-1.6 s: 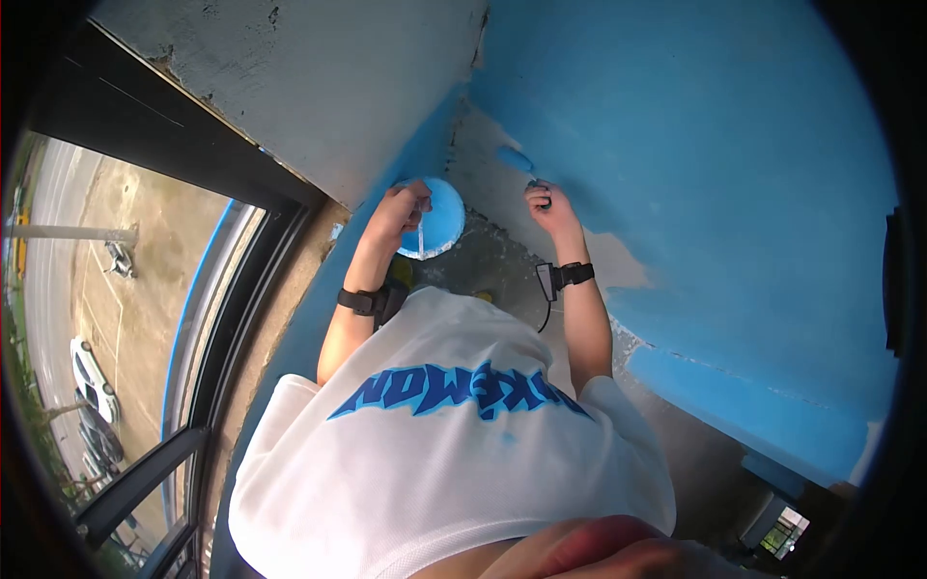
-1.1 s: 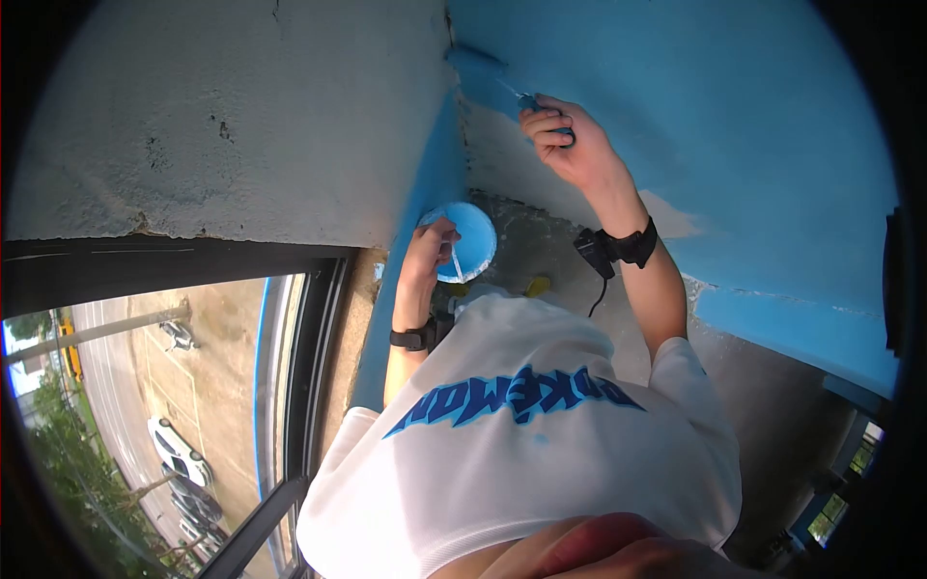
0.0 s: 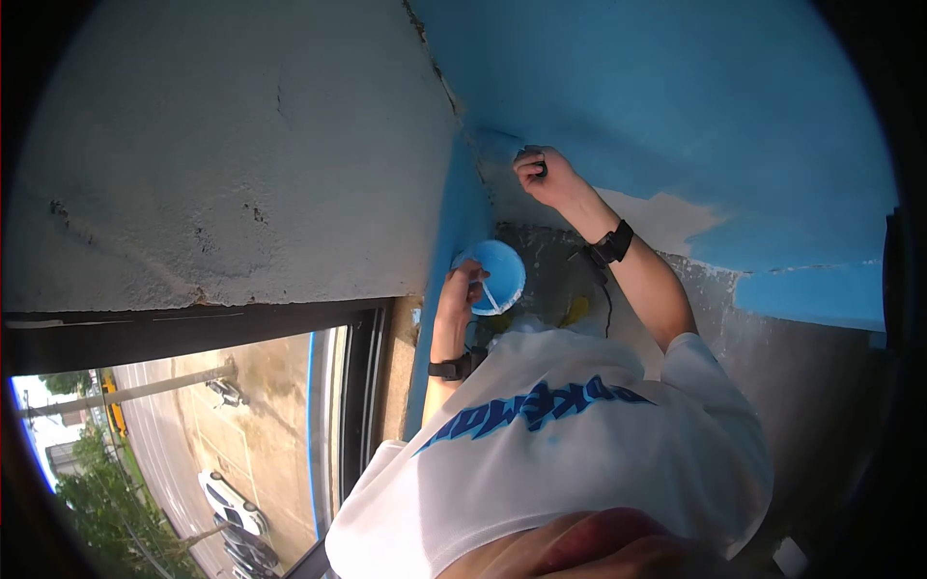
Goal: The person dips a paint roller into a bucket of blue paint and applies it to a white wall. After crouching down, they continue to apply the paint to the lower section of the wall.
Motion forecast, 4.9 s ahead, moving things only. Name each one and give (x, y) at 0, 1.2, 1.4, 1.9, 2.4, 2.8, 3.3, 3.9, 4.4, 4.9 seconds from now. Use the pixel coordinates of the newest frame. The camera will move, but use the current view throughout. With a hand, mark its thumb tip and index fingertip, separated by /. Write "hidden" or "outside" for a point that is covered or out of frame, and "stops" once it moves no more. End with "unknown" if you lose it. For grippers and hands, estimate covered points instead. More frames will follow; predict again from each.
small blue paint roller: (498, 142) (520, 177) (550, 170) (547, 188) (700, 209) (687, 174) (632, 210) (721, 169) (671, 195) (690, 158)
blue paint bucket: (490, 276) (485, 276) (485, 276) (494, 273) (509, 270) (515, 263) (518, 264) (510, 263) (507, 272) (506, 276)
left hand: (477, 263)/(480, 268) (471, 259)/(473, 266) (472, 261)/(473, 268) (474, 256)/(474, 265) (482, 249)/(484, 260) (481, 247)/(482, 259) (485, 248)/(485, 261) (479, 243)/(479, 254) (478, 246)/(477, 259) (475, 254)/(475, 268)
right hand: (528, 152)/(540, 154) (552, 186)/(557, 188) (602, 185)/(610, 191) (572, 205)/(577, 210) (721, 278)/(715, 289) (714, 251)/(708, 264) (657, 238)/(659, 244) (758, 267)/(750, 279) (649, 273)/(640, 288) (670, 252)/(659, 266)

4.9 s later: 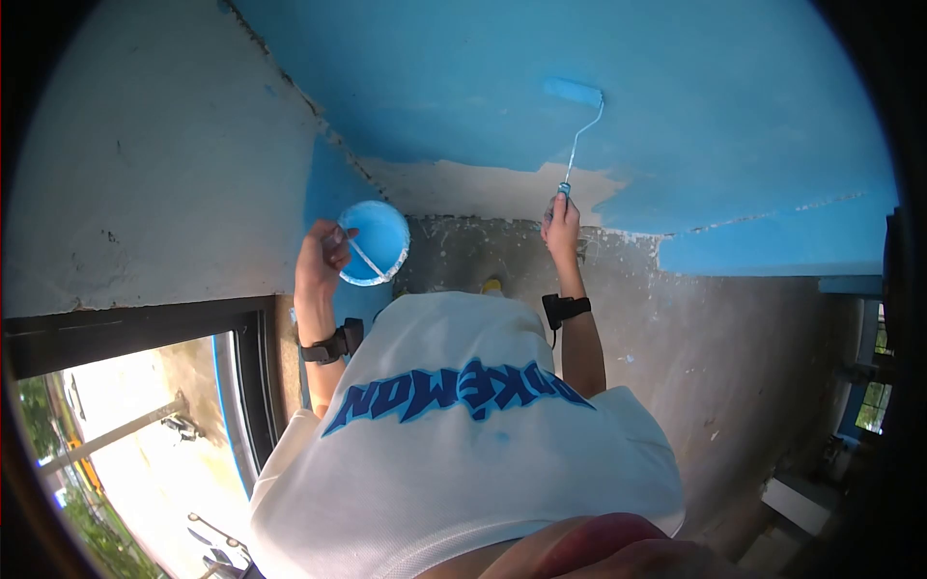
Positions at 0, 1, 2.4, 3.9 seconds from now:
small blue paint roller: (574, 91) (568, 138) (520, 227) (410, 266)
blue paint bucket: (371, 242) (368, 241) (381, 242) (399, 268)
left hand: (334, 223)/(336, 238) (328, 241)/(329, 251) (364, 229)/(361, 239) (404, 256)/(401, 260)
right hand: (565, 194)/(554, 211) (612, 197)/(606, 216) (552, 279)/(559, 291) (430, 273)/(434, 274)

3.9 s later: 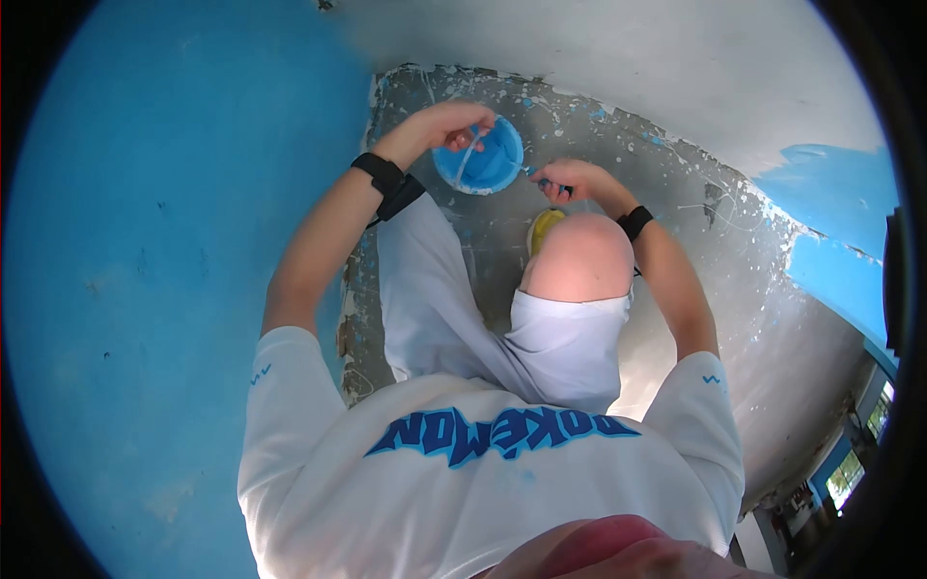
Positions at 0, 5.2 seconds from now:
small blue paint roller: (495, 156) (564, 101)
left hand: (495, 126)/(485, 134) (384, 227)/(377, 203)
right hand: (535, 178)/(544, 182) (638, 223)/(631, 233)

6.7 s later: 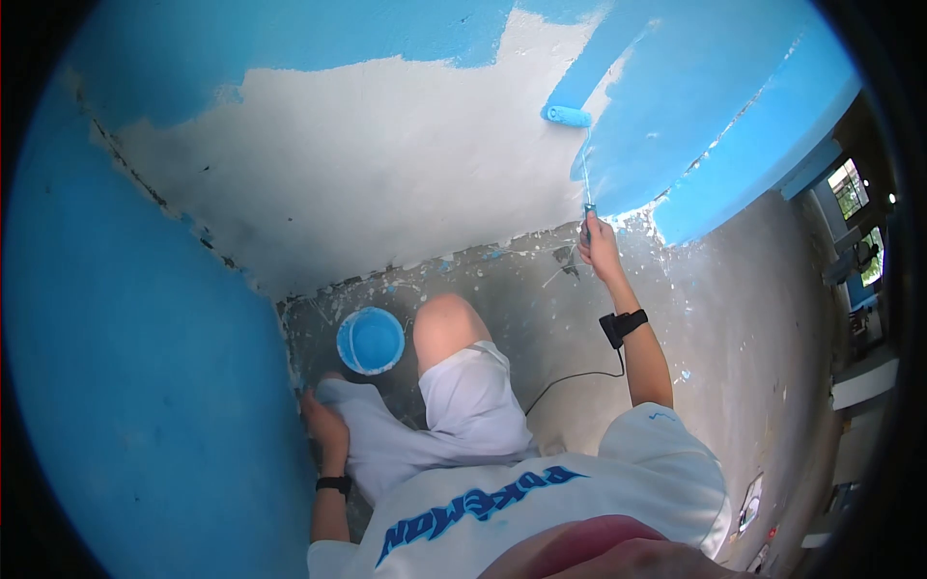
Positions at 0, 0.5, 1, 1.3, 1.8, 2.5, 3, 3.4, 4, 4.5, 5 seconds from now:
small blue paint roller: (566, 116) (675, 11) (578, 121) (615, 89) (627, 17) (636, 2) (550, 86) (559, 55) (511, 94) (531, 66) (543, 72)
right hand: (597, 210)/(592, 232) (687, 104)/(678, 127) (593, 207)/(589, 230) (637, 187)/(629, 210) (617, 116)/(609, 142) (651, 120)/(635, 143) (550, 184)/(547, 206) (592, 173)/(585, 196) (517, 196)/(520, 213) (571, 184)/(573, 205) (544, 175)/(546, 194)

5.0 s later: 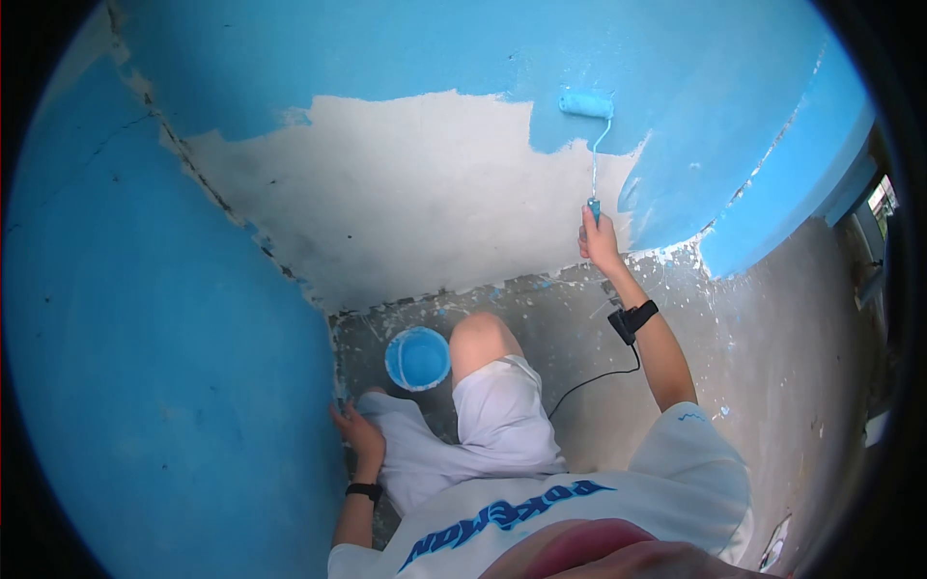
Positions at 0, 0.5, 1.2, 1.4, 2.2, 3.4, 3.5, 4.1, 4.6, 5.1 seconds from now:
small blue paint roller: (587, 106) (632, 126) (633, 137) (603, 178) (670, 111) (634, 107) (605, 151) (602, 90) (569, 153) (556, 132)
right hand: (590, 205)/(592, 224) (648, 226)/(649, 246) (620, 220)/(623, 240) (603, 258)/(607, 275) (652, 191)/(654, 212) (616, 196)/(621, 220) (593, 236)/(598, 258) (619, 209)/(627, 230) (570, 243)/(579, 262) (573, 241)/(586, 261)

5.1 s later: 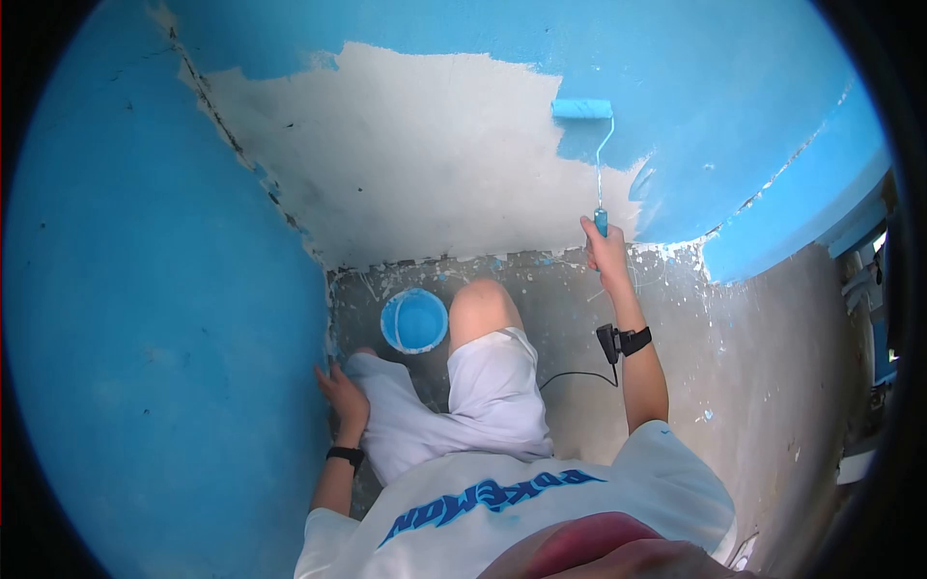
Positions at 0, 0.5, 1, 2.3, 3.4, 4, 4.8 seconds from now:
small blue paint roller: (582, 109) (564, 43) (549, 138) (626, 141) (685, 106) (638, 71) (540, 52)
right hand: (586, 217)/(597, 238) (559, 157)/(564, 175) (565, 237)/(571, 255) (623, 220)/(614, 239) (664, 173)/(649, 187) (622, 186)/(617, 202) (533, 161)/(535, 183)

